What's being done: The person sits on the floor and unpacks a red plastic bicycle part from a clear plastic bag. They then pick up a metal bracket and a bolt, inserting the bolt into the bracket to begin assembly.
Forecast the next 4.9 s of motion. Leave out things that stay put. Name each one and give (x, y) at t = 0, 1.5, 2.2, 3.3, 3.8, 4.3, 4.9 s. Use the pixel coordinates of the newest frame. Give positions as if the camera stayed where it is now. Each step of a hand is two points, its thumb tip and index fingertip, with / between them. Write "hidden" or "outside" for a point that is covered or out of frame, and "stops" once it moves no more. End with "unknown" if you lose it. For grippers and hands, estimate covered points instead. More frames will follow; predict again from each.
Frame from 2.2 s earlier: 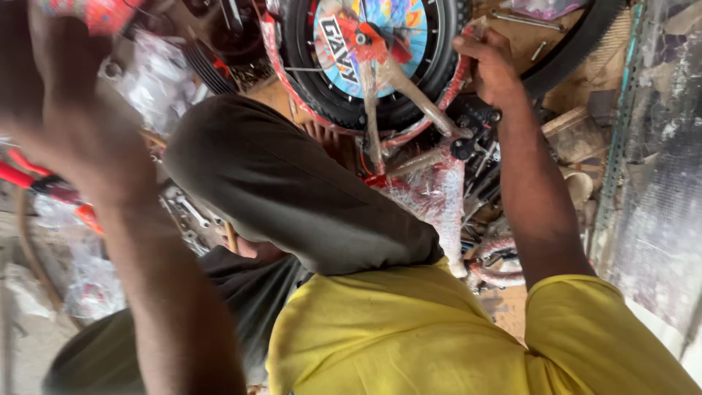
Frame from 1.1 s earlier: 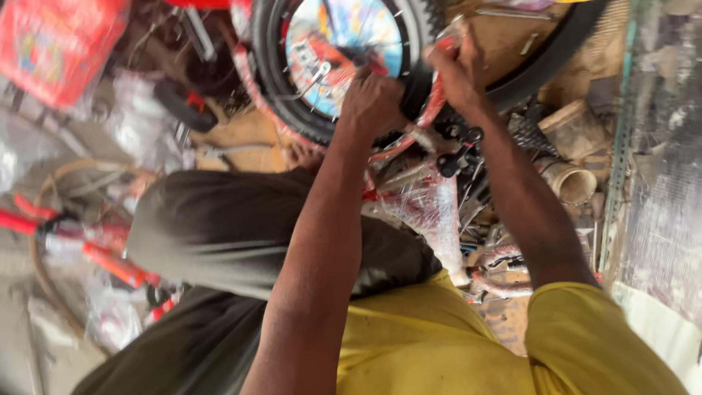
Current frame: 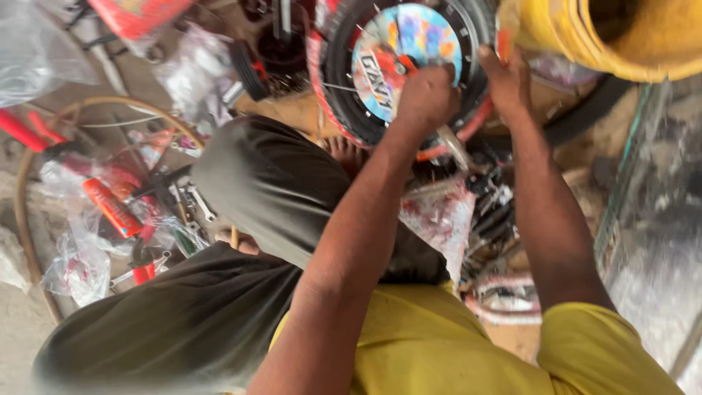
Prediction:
red mudguard in clear plastic wrap: (502, 66) (515, 44) (505, 15) (122, 234) hidden hidden (45, 365)
left hand: (452, 85)/(449, 78) (445, 75)/(441, 67) (488, 1)/outside (55, 279)/(57, 267) unknown
right hand: (483, 50)/(494, 47) (493, 32)/(497, 37) outside (251, 79)/(243, 52) (270, 94)/(267, 85) (95, 263)/(67, 239) (104, 334)/(85, 308)

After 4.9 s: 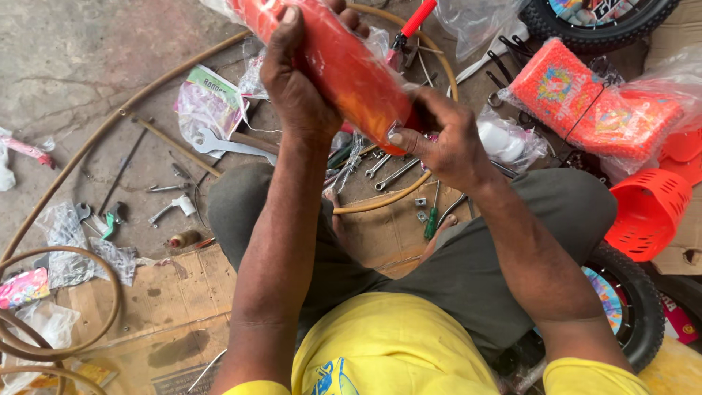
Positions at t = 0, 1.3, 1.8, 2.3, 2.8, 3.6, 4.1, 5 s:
red mudguard in clear plastic wrap: (340, 68) (452, 91) (403, 117) (369, 106) (391, 88) (407, 105) (422, 99) (412, 115)
left hand: (284, 19)/(322, 2) (422, 181)/(425, 165) (413, 102)/(421, 98) (331, 46)/(350, 50) (415, 103)/(418, 87) (407, 120)/(419, 119) (417, 145)/(416, 139) (426, 113)/(428, 126)
right hand: (392, 138)/(399, 95) (451, 113)/(459, 76) (390, 140)/(422, 97) (368, 165)/(406, 107) (381, 156)/(407, 112) (421, 149)/(424, 131) (432, 126)/(439, 121) (435, 136)/(444, 118)

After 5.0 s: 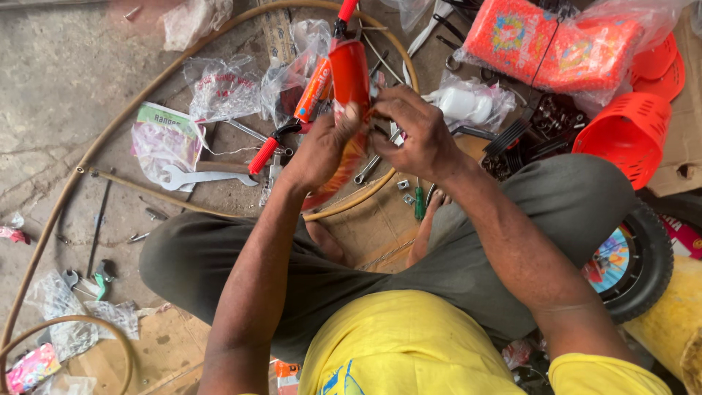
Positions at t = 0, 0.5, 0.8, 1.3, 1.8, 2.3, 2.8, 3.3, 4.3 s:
red mudguard in clear plastic wrap: (349, 115) (330, 92) (339, 94) (358, 116) (367, 138) (369, 141) (344, 110) (356, 99) (386, 110)
green-handled screwdriver: (419, 195) (419, 195) (413, 174) (389, 127) (419, 121) (448, 127) (413, 137) (393, 221) (393, 221)
metal pliers: (427, 185) (427, 185) (427, 185) (427, 185) (427, 185) (427, 185) (427, 185) (438, 184) (448, 177)
left hand: (359, 111)/(369, 121) (357, 105)/(353, 112) (362, 117)/(362, 100) (364, 161)/(360, 154) (363, 171)/(365, 152) (361, 165)/(362, 130) (338, 131)/(332, 103) (372, 119)/(354, 82) (373, 130)/(389, 83)
right hand: (377, 129)/(381, 110) (420, 165)/(424, 158) (429, 143)/(431, 141) (426, 139)/(412, 125) (416, 148)/(414, 138) (419, 149)/(406, 150) (393, 148)/(390, 147) (441, 171)/(458, 165) (438, 206)/(426, 195)

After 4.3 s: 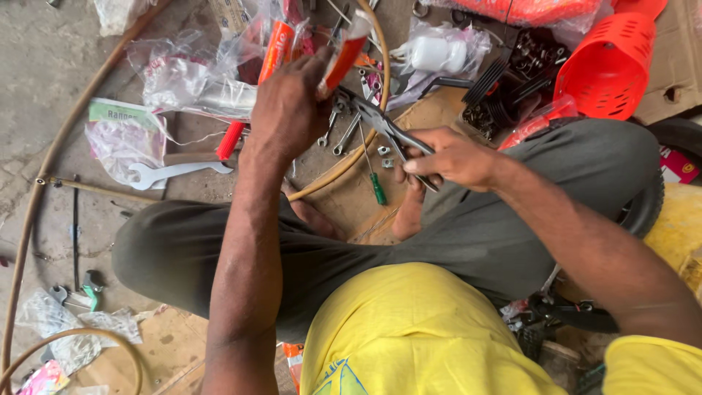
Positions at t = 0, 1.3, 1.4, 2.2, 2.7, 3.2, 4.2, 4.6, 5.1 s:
red mudguard in clear plastic wrap: (335, 71) (333, 93) (326, 88) (331, 95) (306, 94) (308, 109) (333, 161) (343, 171) (331, 125)
metal pliers: (389, 132) (332, 161) (326, 164) (330, 153) (339, 152) stops
left hand: (325, 96)/(331, 39) (319, 110)/(327, 79) (311, 109)/(321, 72) (316, 119)/(326, 74) (273, 53)/(305, 40) (290, 73)/(330, 63) (327, 78)/(333, 63) (340, 81)/(367, 91) (348, 100)/(348, 81)
right hand: (407, 167)/(395, 158) (373, 171)/(366, 175) (375, 173)/(360, 172) (365, 171)/(359, 174) (376, 124)/(374, 110) (346, 118)/(338, 106) (358, 127)/(363, 126) (364, 81)/(365, 72) (376, 59)/(369, 36)

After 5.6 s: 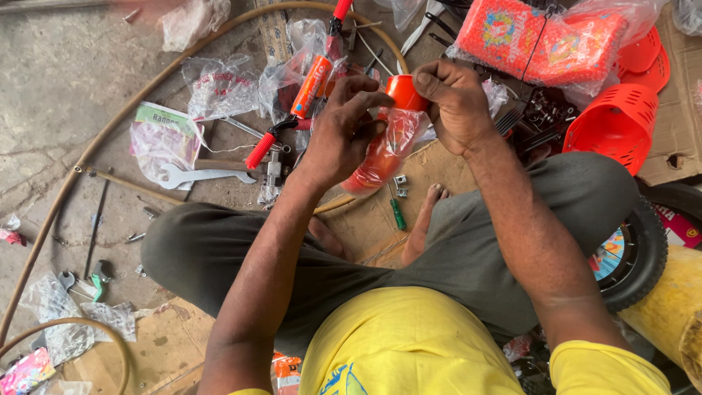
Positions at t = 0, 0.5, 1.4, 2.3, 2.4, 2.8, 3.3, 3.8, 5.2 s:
red mudguard in clear plastic wrap: (389, 134) (411, 157) (412, 178) (389, 106) (382, 101) (383, 92) (387, 94) (379, 118) (364, 117)
left hand: (378, 128)/(387, 106) (394, 153)/(386, 141) (394, 141)/(383, 145) (372, 135)/(361, 87) (382, 138)/(367, 93) (372, 130)/(357, 77) (358, 125)/(351, 72) (362, 128)/(374, 91) (379, 124)/(377, 73)
right hand: (424, 77)/(417, 80) (410, 100)/(402, 105) (403, 104)/(397, 108) (441, 86)/(436, 57) (416, 110)/(432, 50) (436, 90)/(457, 68) (433, 91)/(441, 90) (446, 88)/(454, 99) (433, 101)/(439, 96)

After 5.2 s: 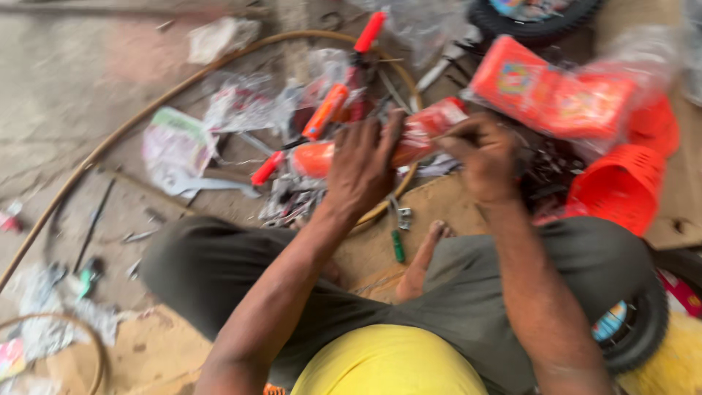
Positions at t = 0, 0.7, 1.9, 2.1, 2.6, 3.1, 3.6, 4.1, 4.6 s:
red mudguard in clear plastic wrap: (378, 146) (367, 152) (421, 149) (402, 153) (357, 144) (358, 151) (359, 154) (375, 142) (317, 115)
left hand: (393, 155)/(396, 108) (400, 150)/(400, 115) (395, 168)/(400, 107) (381, 174)/(391, 113) (377, 146)/(377, 103) (380, 156)/(384, 118) (385, 153)/(389, 117) (367, 113)/(374, 99) (307, 83)/(321, 89)
right hand: (447, 138)/(454, 134) (450, 108)/(430, 113) (446, 148)/(424, 135) (451, 140)/(450, 131) (396, 153)/(396, 137) (404, 153)/(408, 148) (407, 141)/(414, 136) (387, 121)/(395, 107) (324, 124)/(325, 98)

